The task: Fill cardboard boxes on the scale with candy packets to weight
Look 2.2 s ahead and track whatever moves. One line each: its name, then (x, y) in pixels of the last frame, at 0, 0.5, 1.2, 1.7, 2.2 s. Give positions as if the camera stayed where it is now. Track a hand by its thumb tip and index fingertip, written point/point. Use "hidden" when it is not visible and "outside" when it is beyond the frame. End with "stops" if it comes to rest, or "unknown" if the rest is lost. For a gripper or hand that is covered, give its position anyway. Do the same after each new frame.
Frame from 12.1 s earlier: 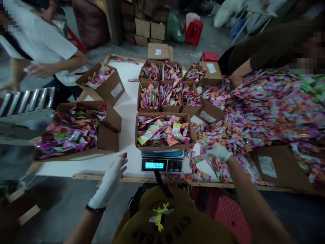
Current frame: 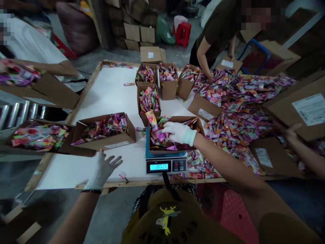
handful of pink and purple candy packets: (162, 132) (255, 129) hidden hidden hidden
orange and pink candy packet: (152, 120) (152, 120) (157, 118) (176, 114) hidden
left hand: (104, 150)/(107, 153) (113, 173)/(116, 174) (155, 121)/(153, 124) unknown
right hand: (170, 136)/(160, 134) (251, 131)/(251, 126) (180, 128)/(176, 118) (175, 115)/(171, 111) (240, 134)/(237, 126)

